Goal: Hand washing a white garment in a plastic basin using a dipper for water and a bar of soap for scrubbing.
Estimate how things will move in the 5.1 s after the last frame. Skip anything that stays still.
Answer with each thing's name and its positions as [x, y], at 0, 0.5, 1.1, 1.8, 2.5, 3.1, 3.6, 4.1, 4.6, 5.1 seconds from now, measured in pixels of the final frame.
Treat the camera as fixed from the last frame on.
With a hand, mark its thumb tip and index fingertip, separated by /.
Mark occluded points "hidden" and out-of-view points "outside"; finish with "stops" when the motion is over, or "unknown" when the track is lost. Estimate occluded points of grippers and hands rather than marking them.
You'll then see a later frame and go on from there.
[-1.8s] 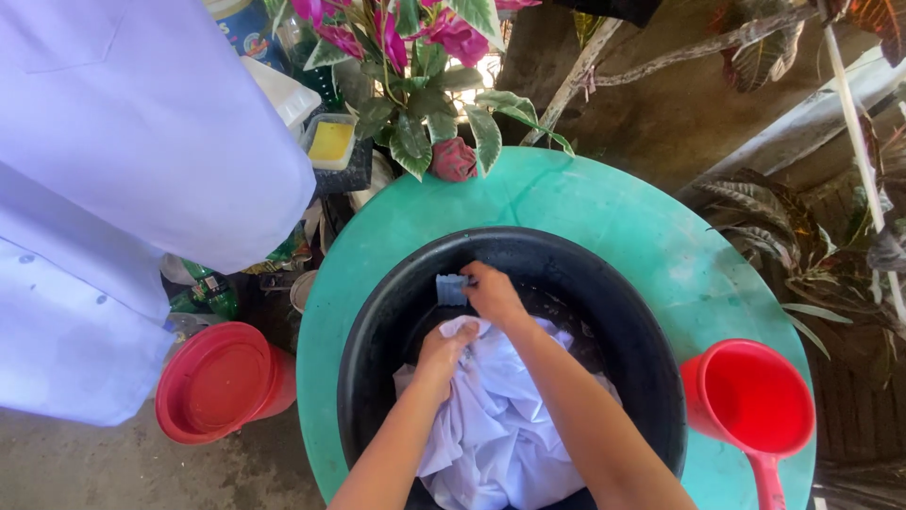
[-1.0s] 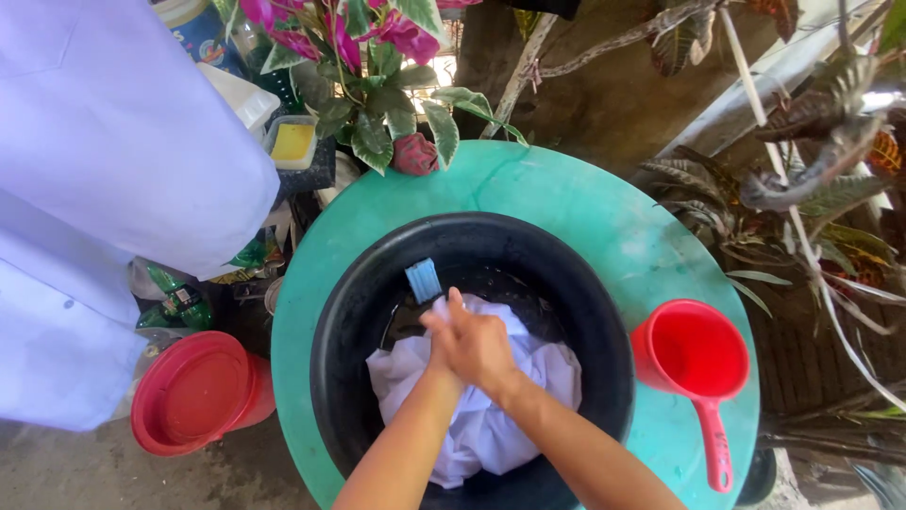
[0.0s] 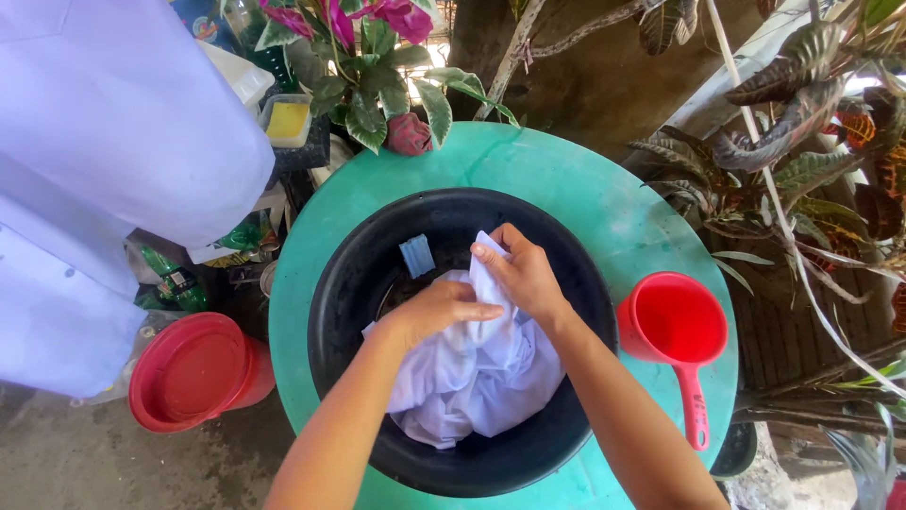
left hand: [494, 306]/[496, 307] [458, 276]/[473, 288] [450, 287]/[476, 300] [452, 284]/[465, 294] [453, 287]/[463, 302] [454, 282]/[466, 293] [460, 282]/[475, 296] [461, 280]/[470, 296] [463, 253]/[467, 291] [485, 276]/[486, 279]
right hand: [475, 248]/[490, 254] [497, 268]/[478, 303] [468, 270]/[476, 295] [445, 282]/[456, 312] [441, 287]/[457, 316] [451, 278]/[461, 310] [468, 265]/[470, 289] [455, 268]/[457, 297] [482, 270]/[491, 248] [475, 293]/[482, 293]

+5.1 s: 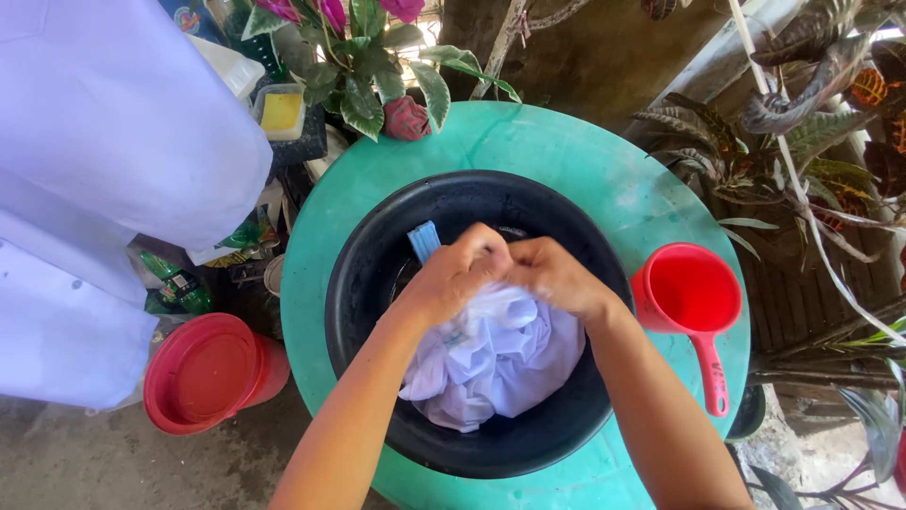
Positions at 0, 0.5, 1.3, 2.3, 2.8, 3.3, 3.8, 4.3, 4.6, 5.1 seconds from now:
left hand: [504, 262]/[502, 264] [475, 266]/[475, 285] [479, 271]/[494, 286] [459, 251]/[466, 278] [472, 262]/[492, 281] [468, 264]/[482, 282] [450, 242]/[485, 259] [473, 267]/[492, 279] [469, 267]/[492, 282] [484, 266]/[500, 288]
right hand: [492, 279]/[497, 278] [541, 220]/[537, 251] [457, 273]/[486, 294] [499, 266]/[500, 259] [451, 281]/[472, 298] [458, 289]/[477, 306] [514, 229]/[508, 258] [460, 257]/[482, 278] [439, 290]/[455, 294] [465, 288]/[482, 304]

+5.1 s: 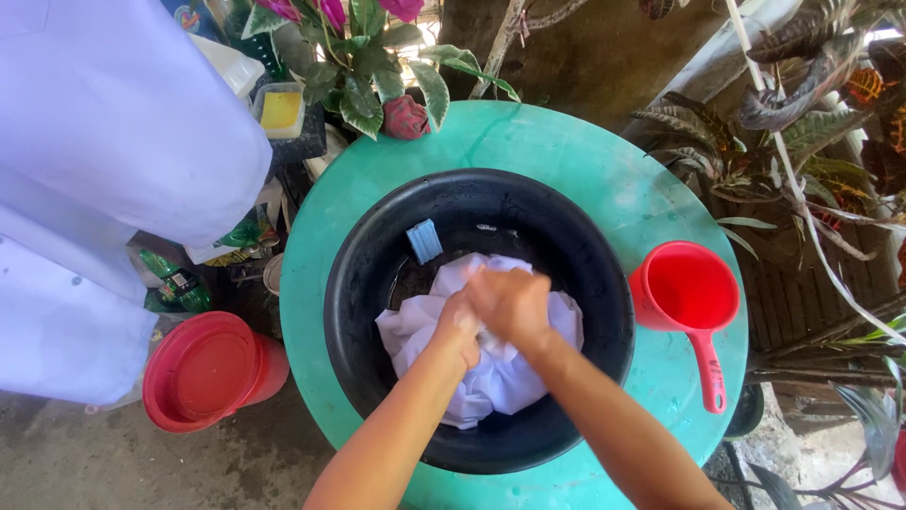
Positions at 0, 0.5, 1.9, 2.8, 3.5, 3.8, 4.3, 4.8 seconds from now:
white shirt: [483, 348] [479, 350] [488, 327] [479, 352] stops
left hand: [483, 264]/[499, 285] [471, 263]/[491, 279] [443, 246]/[466, 252] [467, 263]/[487, 273] [448, 276]/[458, 294] [464, 261]/[486, 265] [468, 257]/[488, 265] [439, 268]/[456, 287]
right hand: [465, 285]/[483, 301] [457, 293]/[481, 304] [507, 255]/[502, 247] [448, 290]/[463, 293] [438, 302]/[454, 307] [467, 255]/[476, 275] [463, 259]/[474, 273] [426, 292]/[441, 301]

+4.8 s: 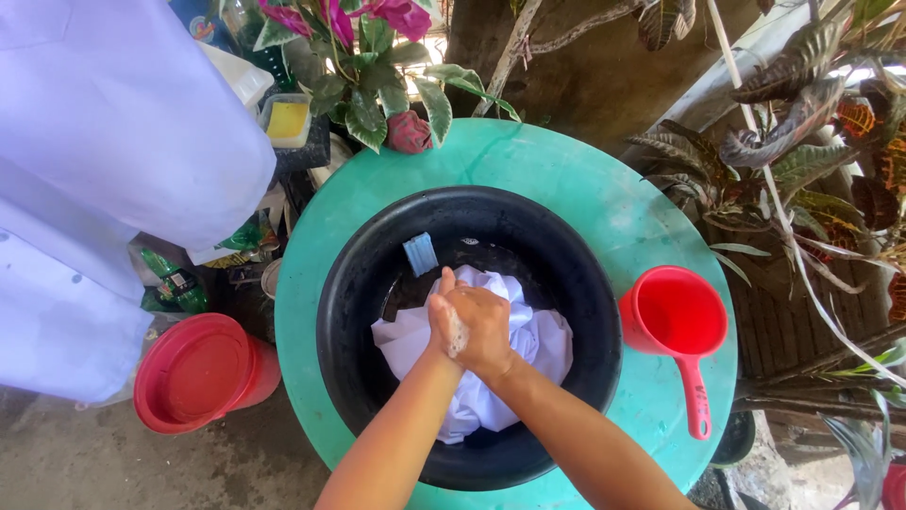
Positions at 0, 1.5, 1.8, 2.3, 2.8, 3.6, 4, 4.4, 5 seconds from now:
white shirt: [474, 361] [475, 362] [479, 363] [480, 345] [477, 340] [478, 365] [473, 366] [479, 359] [478, 366]
left hand: [446, 278]/[461, 298] [459, 267]/[477, 291] [464, 268]/[491, 288] [466, 311]/[449, 291] [416, 253]/[427, 252] [458, 276]/[486, 285] [450, 275]/[479, 288] [445, 252]/[462, 284] [460, 277]/[477, 292]
right hand: [433, 301]/[447, 311] [466, 278]/[466, 302] [476, 262]/[476, 284] [557, 207]/[541, 246] [535, 236]/[529, 261] [446, 270]/[468, 277] [432, 294]/[452, 299] [492, 256]/[493, 262] [442, 293]/[458, 312]

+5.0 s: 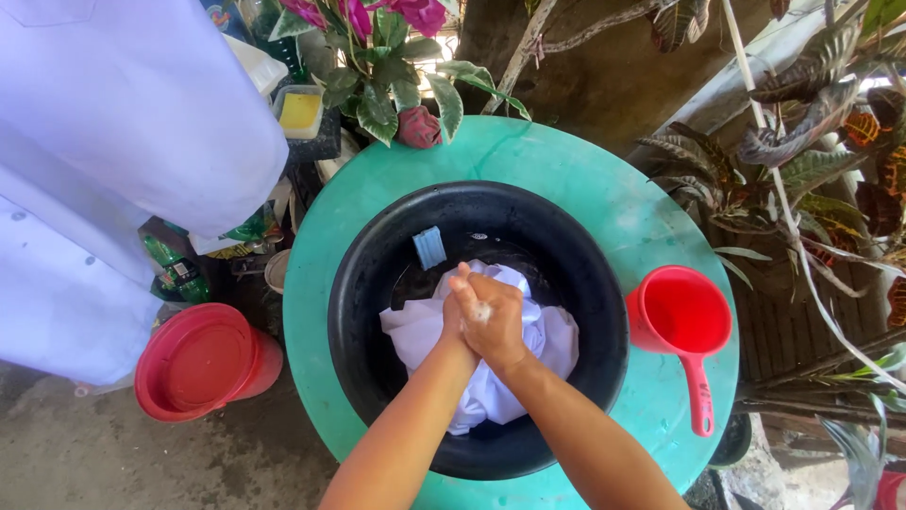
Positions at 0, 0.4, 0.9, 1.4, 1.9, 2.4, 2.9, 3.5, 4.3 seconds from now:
white shirt: [481, 357] [479, 356] [480, 348] [474, 360] [481, 326] [481, 327] [481, 338] [485, 342] [480, 357]
left hand: [464, 270]/[480, 286] [458, 254]/[491, 265] [410, 244]/[455, 240] [499, 307]/[504, 301] [419, 264]/[430, 275] [404, 259]/[418, 262] [419, 261]/[410, 269] [416, 265]/[433, 271] [454, 267]/[473, 273]
right hand: [450, 283]/[465, 302] [492, 234]/[479, 260] [430, 292]/[453, 261] [492, 238]/[478, 266] [536, 233]/[525, 238] [559, 229]/[548, 231] [523, 290]/[513, 282] [482, 288]/[487, 290] [452, 269]/[476, 284]

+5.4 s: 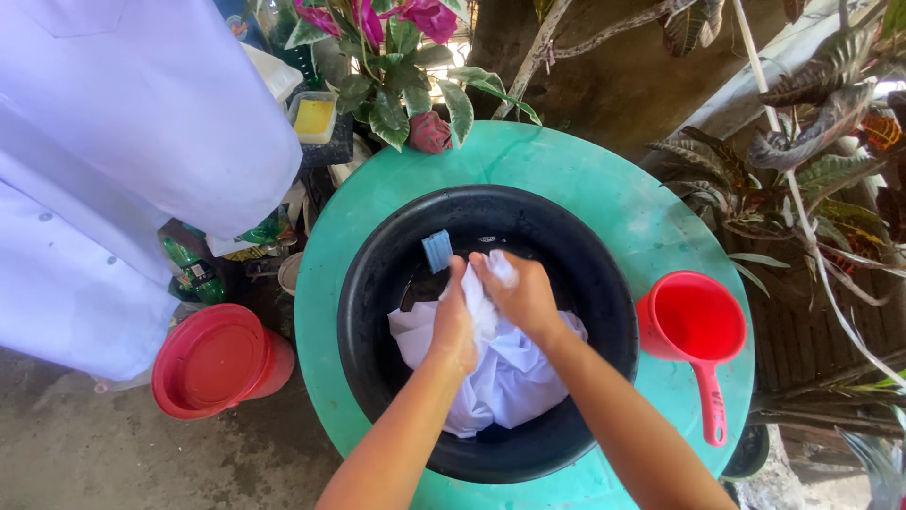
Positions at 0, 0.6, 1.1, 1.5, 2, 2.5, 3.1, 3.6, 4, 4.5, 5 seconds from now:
white shirt: [490, 354] [485, 357] [487, 360] [493, 346] [495, 350] [496, 351] [504, 340] [502, 340] [490, 353] [494, 346] [493, 356]
left hand: [457, 257]/[492, 261] [461, 261]/[481, 275] [462, 267]/[478, 276] [481, 290]/[472, 286] [472, 271]/[465, 270] [470, 278]/[465, 278] [447, 255]/[445, 261] [428, 265]/[442, 276] [437, 282]/[464, 292] [462, 257]/[496, 279] [450, 255]/[470, 282]
right hand: [476, 261]/[488, 276] [453, 294]/[456, 289] [460, 292]/[469, 293] [505, 260]/[527, 269] [526, 279]/[536, 270] [529, 282]/[534, 281] [566, 244]/[561, 250] [588, 238]/[557, 247] [444, 291]/[460, 283] [507, 256]/[533, 244] [476, 262]/[482, 276]

